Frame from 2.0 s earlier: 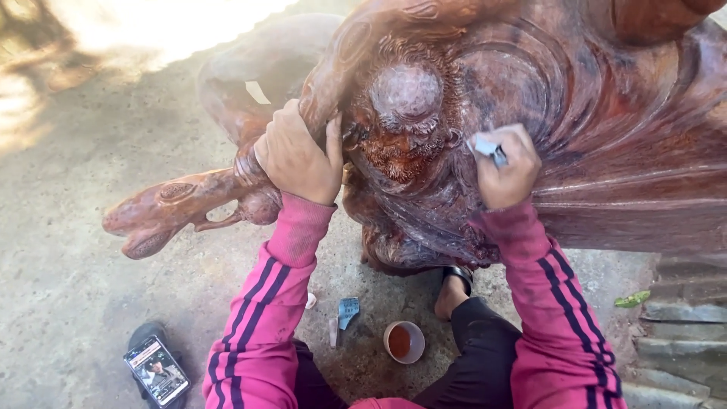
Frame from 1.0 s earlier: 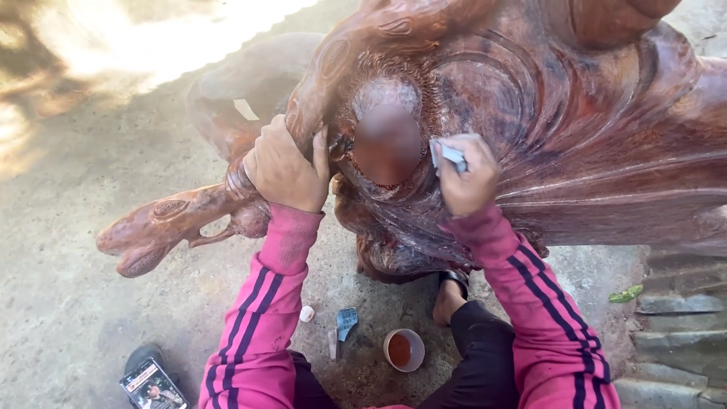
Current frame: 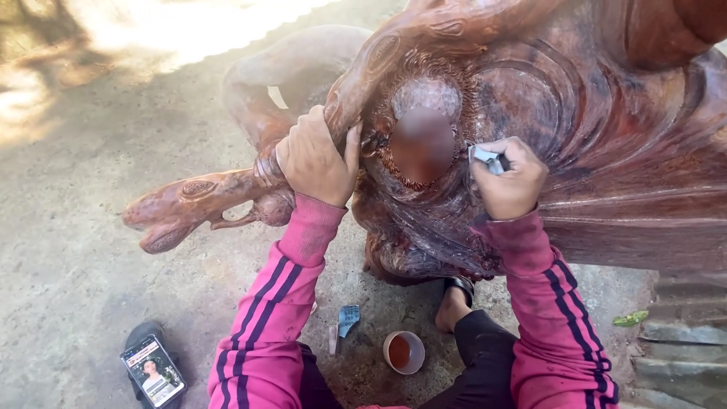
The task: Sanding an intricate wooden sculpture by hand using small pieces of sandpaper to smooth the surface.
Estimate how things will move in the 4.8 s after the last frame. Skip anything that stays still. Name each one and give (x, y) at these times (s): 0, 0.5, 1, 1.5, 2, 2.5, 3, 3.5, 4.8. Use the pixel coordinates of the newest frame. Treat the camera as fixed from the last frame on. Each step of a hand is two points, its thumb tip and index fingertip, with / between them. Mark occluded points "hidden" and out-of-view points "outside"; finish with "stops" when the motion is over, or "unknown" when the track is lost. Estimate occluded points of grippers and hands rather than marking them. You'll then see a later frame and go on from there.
folded light blue sandpaper: (488, 159) (489, 154) (495, 155) (403, 284) hidden hidden hidden (310, 172) hidden
folded gray-brown sandpaper: (333, 339) (333, 339) (333, 339) (333, 339) (333, 339) (347, 322) (362, 306) (492, 181) (475, 161)
left hand: (360, 122)/(321, 105) (362, 122)/(321, 103) (362, 120)/(321, 97) (396, 290)/(388, 266) (333, 374)/(332, 372) (334, 403)/(343, 391) (339, 368)/(347, 355) (320, 193)/(323, 188) (305, 142)/(301, 123)
right hand: (476, 158)/(478, 152) (473, 156)/(475, 146) (483, 160)/(486, 151) (398, 284)/(405, 271) (338, 364)/(323, 340) (348, 314)/(346, 313) (370, 316)/(356, 293) (498, 168)/(502, 157) (487, 151)/(483, 152)

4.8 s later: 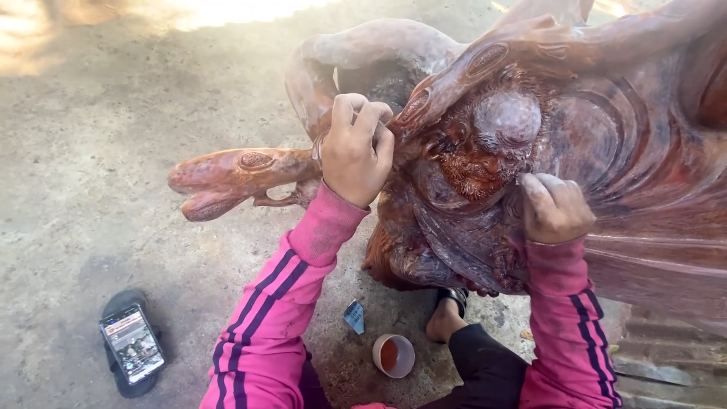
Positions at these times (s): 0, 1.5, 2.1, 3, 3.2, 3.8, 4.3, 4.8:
folded gray-brown sandpaper: (521, 180) hidden (560, 187) (557, 171) (551, 180) (534, 187) stops
left hand: (379, 132)/(387, 113) (411, 109)/(414, 91) (389, 122)/(407, 117) (388, 124)/(405, 119) (382, 125)/(397, 121) stops
right hand: (532, 173)/(527, 173) (437, 307)/(442, 294) (554, 179)/(554, 183) (541, 158)/(541, 171) (532, 165)/(536, 170) (520, 173)/(521, 177) stops

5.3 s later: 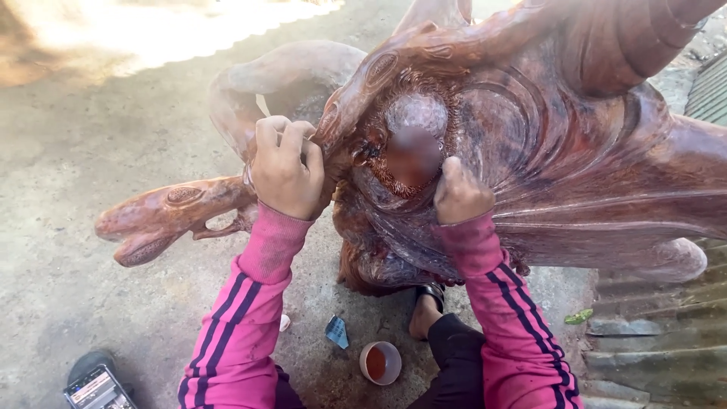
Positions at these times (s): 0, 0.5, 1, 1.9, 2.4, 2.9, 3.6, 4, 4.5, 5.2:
left hand: (297, 140)/(311, 134) (297, 141)/(311, 135) (299, 142)/(311, 135) (306, 135)/(318, 133) (320, 142)/(330, 135) unknown
right hand: (445, 170)/(444, 173) (458, 156)/(456, 157) (448, 169)/(447, 171) (450, 165)/(451, 166) (460, 168)/(463, 163) (474, 167)/(473, 168) (461, 166)/(460, 166) (459, 160)/(462, 171) (454, 169)/(453, 171) (472, 168)/(468, 160)

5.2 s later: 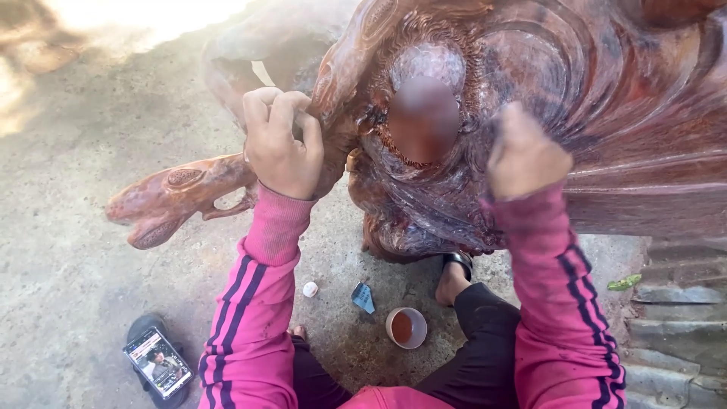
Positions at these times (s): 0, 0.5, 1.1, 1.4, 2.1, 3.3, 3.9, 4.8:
folded gray-brown sandpaper: (477, 126) (484, 122) (480, 113) (482, 113) (492, 122) (483, 125) (504, 127) (487, 119)
right hand: (496, 129)/(491, 120) (475, 116)/(478, 115) (465, 106)/(470, 108) (466, 106)/(468, 110) (475, 114)/(479, 120) (478, 120)/(474, 118) (488, 114)/(487, 114) (470, 107)/(471, 106)

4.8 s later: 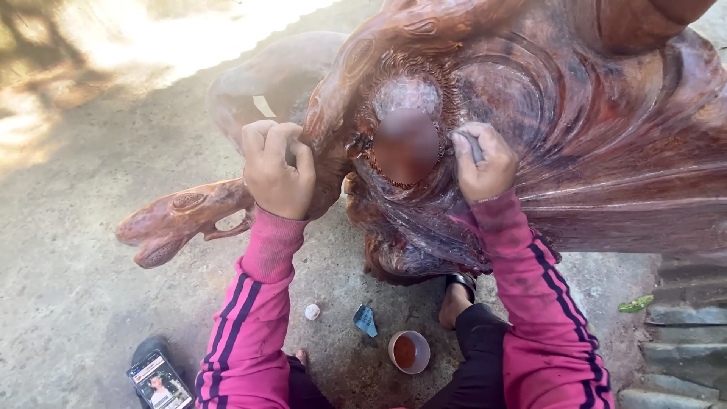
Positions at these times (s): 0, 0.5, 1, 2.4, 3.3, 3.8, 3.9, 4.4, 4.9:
folded light blue sandpaper: hidden (252, 197) outside (39, 390) (214, 350) (264, 329) stops
folded gray-brown sandpaper: (473, 145) hidden hidden hidden hidden hidden hidden (428, 246) (392, 268)
smartphone in a dark case: (159, 383) (159, 383) (159, 383) (159, 383) (159, 383) (128, 365) (127, 361) (145, 346) (190, 335)
left hand: (294, 139)/(303, 132) (282, 182)/(282, 168) (106, 304)/(109, 298) (132, 319)/(131, 311) (236, 336)/(233, 328) (205, 340)/(171, 348) (199, 336)/(151, 358) (210, 348)/(154, 367) (242, 352)/(193, 357)
right hand: (456, 135)/(457, 134) (463, 148)/(463, 141) (445, 279)/(449, 256) (445, 277)/(450, 253) (443, 279)/(450, 257) (443, 241)/(442, 251) (443, 239)/(442, 251) (412, 252)/(418, 242) (380, 281)/(374, 266)

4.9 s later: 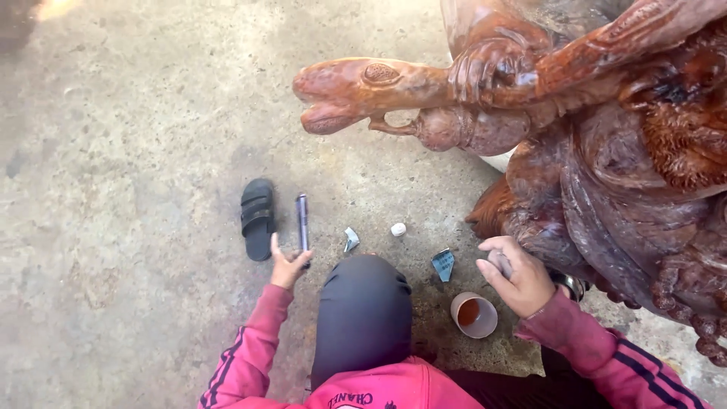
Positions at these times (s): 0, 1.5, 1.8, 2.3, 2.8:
folded gray-brown sandpaper: (501, 262) (471, 267) (469, 265) (508, 283) (522, 296)
smartphone in a dark case: (303, 227) hidden hidden hidden outside
left hand: (313, 252)/(273, 235) (382, 277)/(430, 276) (384, 287)/(425, 277) (387, 319)/(439, 301) (427, 402)/(464, 388)
right hand: (482, 267)/(482, 250) (452, 284)/(438, 237) (447, 274)/(435, 239) (498, 248)/(480, 219) (512, 255)/(499, 230)

